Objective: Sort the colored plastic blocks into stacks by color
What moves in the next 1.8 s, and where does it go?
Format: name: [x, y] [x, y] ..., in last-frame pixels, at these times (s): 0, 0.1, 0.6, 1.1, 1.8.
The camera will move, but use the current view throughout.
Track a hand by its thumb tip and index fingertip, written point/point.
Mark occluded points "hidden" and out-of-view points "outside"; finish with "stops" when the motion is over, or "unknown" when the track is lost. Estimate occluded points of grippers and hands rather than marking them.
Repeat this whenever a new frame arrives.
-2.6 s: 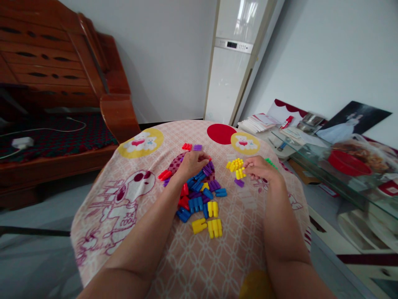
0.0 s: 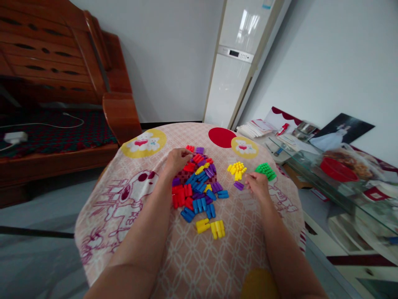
left hand: [191, 157]/[192, 157] [191, 157]/[192, 157] [190, 159]/[192, 158] [192, 158]/[194, 157] [199, 157]/[200, 156]
right hand: [245, 176]/[245, 180] [243, 174]/[244, 180] [243, 180]/[242, 180] [244, 177]/[244, 176] [217, 233]/[223, 222]

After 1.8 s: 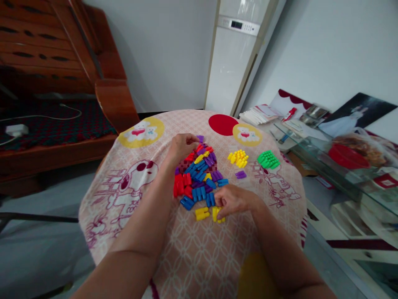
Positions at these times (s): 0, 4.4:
left hand: [198, 145]/[199, 144] [225, 167]/[228, 163]
right hand: [217, 220]/[222, 210] [252, 158]/[244, 157]

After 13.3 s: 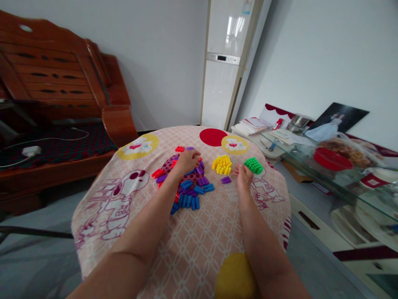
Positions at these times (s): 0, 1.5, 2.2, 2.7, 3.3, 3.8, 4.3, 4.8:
blue plastic block: [208, 188] hidden [246, 163] [263, 178] [261, 180] stops
blue plastic block: hidden [185, 160] [201, 158] [204, 161] [216, 169] [274, 175] [264, 182] [262, 182]
left hand: [197, 157]/[201, 155] [191, 166]/[191, 163] [209, 160]/[207, 159] [210, 162]/[208, 161] [217, 172]/[220, 171] [211, 169]/[215, 166] [201, 161]/[203, 158] [162, 136]/[164, 134]

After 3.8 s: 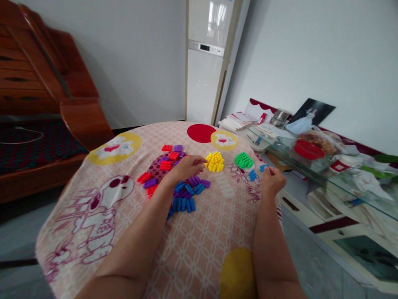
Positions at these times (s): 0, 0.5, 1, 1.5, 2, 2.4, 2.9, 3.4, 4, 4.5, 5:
blue plastic block: [264, 169] [255, 176] [254, 176] [254, 176] [254, 176] hidden hidden hidden hidden hidden hidden
blue plastic block: hidden hidden [178, 187] [176, 188] [180, 186] [232, 166] [256, 179] stops
left hand: [205, 168]/[208, 164] [194, 161]/[195, 158] [147, 136]/[149, 134] [147, 137]/[150, 136] [144, 151]/[148, 148] [142, 161]/[143, 157] [142, 161]/[144, 157] [143, 161]/[144, 157] [143, 161]/[145, 158] stops
right hand: [265, 167]/[264, 168] [263, 172]/[259, 176] [199, 184]/[199, 187] [178, 192]/[176, 182] [179, 192]/[178, 187] [234, 167]/[232, 165] [262, 178]/[260, 181] [262, 177]/[256, 181] [200, 197]/[199, 197] [178, 219]/[184, 203] [167, 214]/[173, 199]

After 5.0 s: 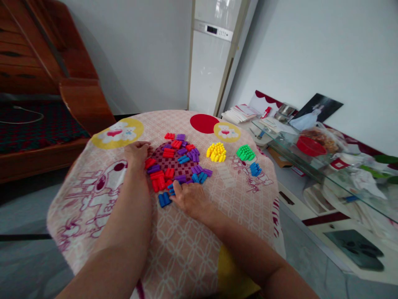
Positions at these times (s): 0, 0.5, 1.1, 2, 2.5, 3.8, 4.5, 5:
bunch of blue plastic blocks: [173, 190] [178, 187] [245, 168] [250, 166] stops
blue plastic block: [183, 159] [183, 159] [183, 159] [183, 159] [183, 159] [204, 169] [252, 174] [254, 174]
left hand: [148, 147]/[150, 144] [148, 148]/[150, 145] [148, 148]/[151, 144] [147, 148]/[151, 144] [149, 148]/[152, 145] [204, 166]/[205, 167] [203, 159]/[204, 161] [199, 156]/[199, 156]
right hand: [170, 199]/[175, 186] [177, 190]/[181, 190] [247, 169]/[245, 171] [251, 167]/[252, 167] [210, 171]/[209, 172] [206, 173]/[204, 164] [255, 180]/[253, 177] [259, 180]/[257, 179]

